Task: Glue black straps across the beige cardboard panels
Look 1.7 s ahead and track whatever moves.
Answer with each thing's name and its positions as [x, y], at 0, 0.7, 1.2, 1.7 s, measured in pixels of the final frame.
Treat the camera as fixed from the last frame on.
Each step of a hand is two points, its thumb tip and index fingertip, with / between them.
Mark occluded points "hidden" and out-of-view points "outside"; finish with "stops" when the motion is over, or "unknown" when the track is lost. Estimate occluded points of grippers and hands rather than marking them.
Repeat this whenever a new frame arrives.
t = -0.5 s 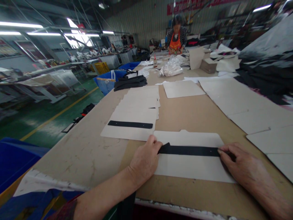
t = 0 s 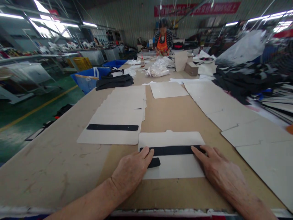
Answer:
beige cardboard panel: [172, 155] [172, 161] [174, 170] [148, 158]
black strap: [172, 150] [173, 158] [174, 165] [143, 158]
black strap: [153, 163] [150, 167] [134, 172] [79, 163]
left hand: [139, 161]/[153, 152] [133, 171]/[152, 156] [134, 175]/[138, 157] [93, 174]/[98, 163]
right hand: [209, 158]/[193, 148] [208, 168]/[193, 158] [207, 170]/[207, 157] [172, 140]/[173, 131]

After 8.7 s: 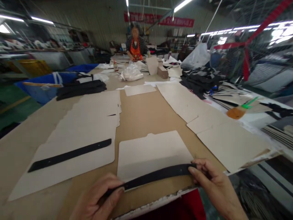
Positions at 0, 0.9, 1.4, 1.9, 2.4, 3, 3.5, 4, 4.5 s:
black strap: [156, 175] [152, 153] [151, 152] [152, 152] [158, 153] stops
right hand: [192, 167]/[191, 164] [180, 144]/[182, 142] [180, 144]/[181, 142] [180, 145]/[181, 142] [180, 145]/[181, 144] [180, 147]/[181, 147] stops

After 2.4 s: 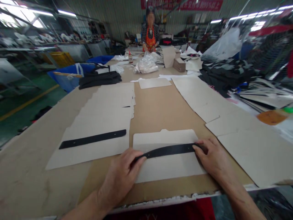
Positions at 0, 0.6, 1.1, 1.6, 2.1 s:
left hand: [142, 159]/[144, 157] [141, 156]/[141, 153] [142, 155]/[141, 150] [142, 155]/[142, 148] [142, 155]/[141, 147]

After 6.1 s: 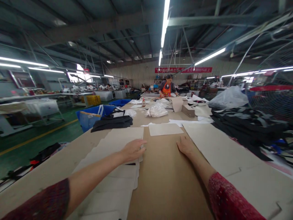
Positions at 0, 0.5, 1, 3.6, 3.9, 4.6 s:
beige cardboard panel: [165, 129] [165, 129] [167, 139] hidden hidden hidden
left hand: [144, 149]/[147, 143] [160, 138]/[154, 136] [161, 160]/[154, 148] [75, 160]/[79, 160] [74, 162]/[78, 157] [73, 164]/[79, 157]
right hand: [178, 141]/[181, 138] [175, 133]/[179, 132] [181, 150]/[182, 148] [146, 143]/[146, 143] unknown

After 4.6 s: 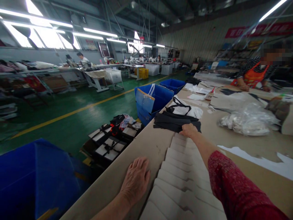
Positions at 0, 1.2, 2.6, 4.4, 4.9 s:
bundle of black straps: [178, 120] hidden [175, 114] [226, 89] [229, 135]

